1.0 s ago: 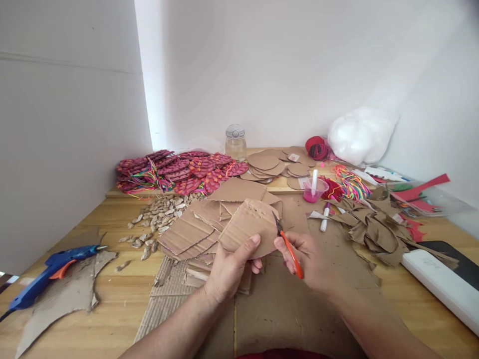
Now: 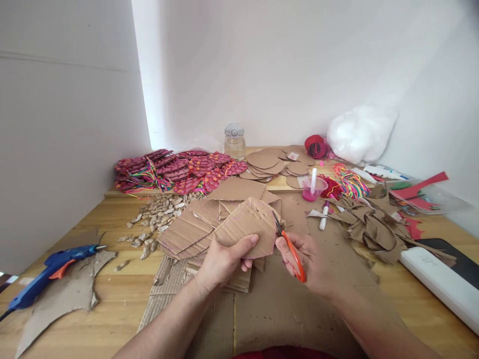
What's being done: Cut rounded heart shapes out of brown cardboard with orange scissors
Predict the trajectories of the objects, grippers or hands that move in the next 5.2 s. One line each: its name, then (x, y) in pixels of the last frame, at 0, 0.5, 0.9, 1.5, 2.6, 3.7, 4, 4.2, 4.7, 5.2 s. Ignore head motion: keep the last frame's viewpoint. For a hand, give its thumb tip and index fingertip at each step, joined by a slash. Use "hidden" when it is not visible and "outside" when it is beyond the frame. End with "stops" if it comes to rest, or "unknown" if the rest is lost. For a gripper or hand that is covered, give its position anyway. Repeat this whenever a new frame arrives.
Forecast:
left hand: (258, 235)/(252, 247) (256, 236)/(249, 252) (256, 238)/(249, 250) (248, 225)/(247, 231) (253, 230)/(249, 236) (255, 234)/(249, 242) (247, 223)/(244, 229) (251, 225)/(250, 226) (259, 232)/(253, 237) (259, 234)/(254, 238)

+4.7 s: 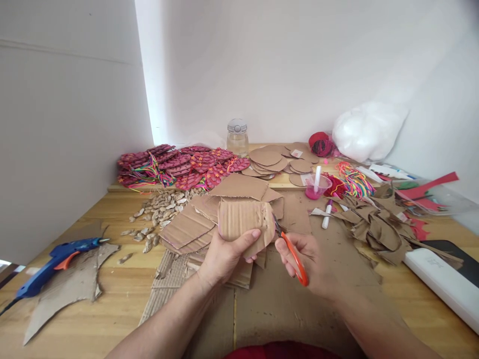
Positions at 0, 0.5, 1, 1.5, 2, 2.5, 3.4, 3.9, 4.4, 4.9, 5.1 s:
left hand: (261, 229)/(256, 234) (262, 231)/(256, 235) (260, 230)/(253, 233) (259, 229)/(252, 233) (262, 234)/(254, 241) (260, 233)/(251, 230) (261, 238)/(252, 236) (257, 234)/(250, 226) (254, 226)/(251, 220) (254, 227)/(249, 222) (254, 227)/(248, 218)

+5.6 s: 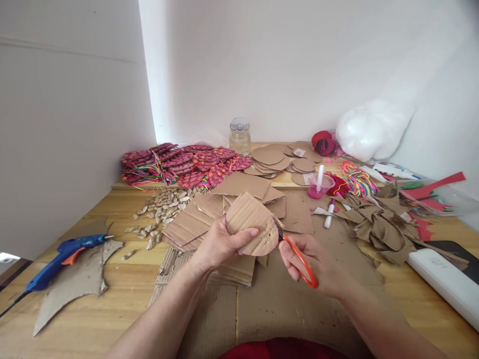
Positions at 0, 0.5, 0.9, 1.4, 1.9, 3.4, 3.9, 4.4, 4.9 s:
left hand: (261, 230)/(256, 225) (259, 230)/(254, 222) (255, 229)/(253, 219) (254, 223)/(252, 212) (255, 221)/(252, 212) (256, 220)/(252, 216) (254, 221)/(252, 213) (253, 223)/(251, 214) (251, 224)/(249, 211)

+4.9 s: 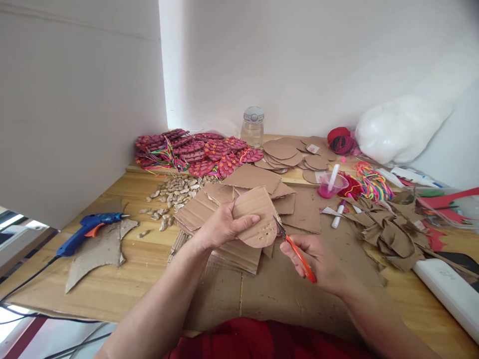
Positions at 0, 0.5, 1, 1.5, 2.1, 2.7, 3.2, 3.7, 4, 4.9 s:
orange-handled scissors: (295, 250) (295, 251) (292, 252) (292, 254) (290, 260) (285, 259) (280, 258) (286, 248) (286, 246) (303, 229)
brown cardboard piece with punctures: (256, 216) (257, 221) (254, 223) (254, 224) (250, 230) (247, 228) (246, 227) (257, 212) (259, 210) (257, 221)
left hand: (261, 218)/(259, 204) (262, 224)/(262, 212) (261, 226)/(260, 218) (260, 228)/(260, 220) (257, 233)/(260, 223) (256, 231)/(258, 221) (255, 221)/(254, 215) (254, 208)/(249, 204) (260, 207)/(256, 200) (259, 216)/(254, 206)
right hand: (281, 242)/(298, 262) (281, 244)/(301, 263) (276, 250)/(297, 266) (276, 251)/(298, 266) (272, 259)/(295, 271) (268, 258)/(294, 272) (264, 259)/(283, 274) (269, 244)/(287, 262) (270, 243)/(286, 260) (289, 224)/(291, 237)

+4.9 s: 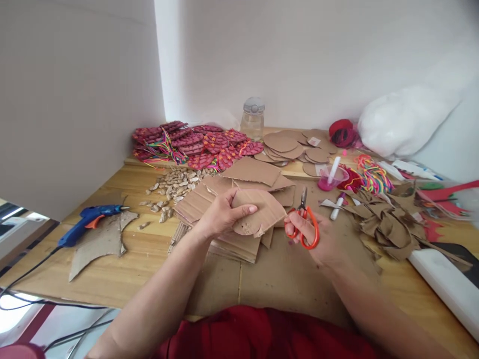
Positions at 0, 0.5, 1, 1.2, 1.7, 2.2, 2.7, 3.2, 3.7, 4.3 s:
orange-handled scissors: (303, 219) (303, 222) (296, 230) (293, 234) (295, 237) (297, 239) (293, 237) (298, 238) (295, 237) (300, 240)
brown cardboard piece with punctures: (257, 211) (261, 213) (262, 213) (260, 210) (260, 210) (260, 212) (260, 214) (263, 216) (263, 216) (267, 220)
left hand: (259, 206)/(254, 197) (262, 205)/(259, 200) (263, 207)/(255, 202) (263, 206)/(255, 199) (264, 209)/(255, 198) (265, 211)/(262, 195) (265, 213)/(264, 197) (269, 215)/(267, 199) (268, 215)/(267, 200) (273, 221)/(271, 204)
right hand: (289, 214)/(290, 228) (284, 217)/(288, 226) (288, 217)/(286, 235) (285, 222)/(282, 242) (284, 222)/(285, 241) (284, 224)/(293, 245) (281, 225)/(291, 246) (283, 222)/(295, 244) (281, 223)/(289, 244) (284, 224)/(288, 246)

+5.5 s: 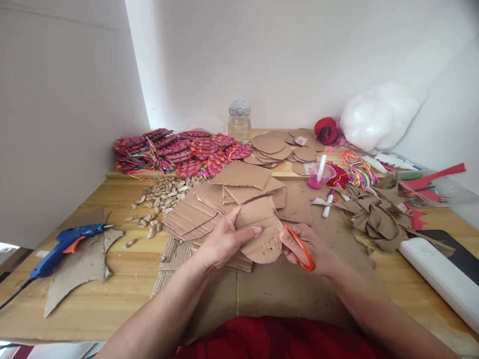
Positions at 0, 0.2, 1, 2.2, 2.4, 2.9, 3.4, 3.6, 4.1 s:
orange-handled scissors: (296, 245) (296, 245) (293, 242) (290, 237) (294, 241) stops
left hand: (265, 229)/(263, 211) (265, 229)/(262, 210) (263, 221)/(259, 208) (258, 215)/(253, 217) (261, 218)/(257, 218) (261, 217)/(255, 218) (259, 217)/(253, 217) (258, 217)/(253, 216) (260, 218)/(257, 220)

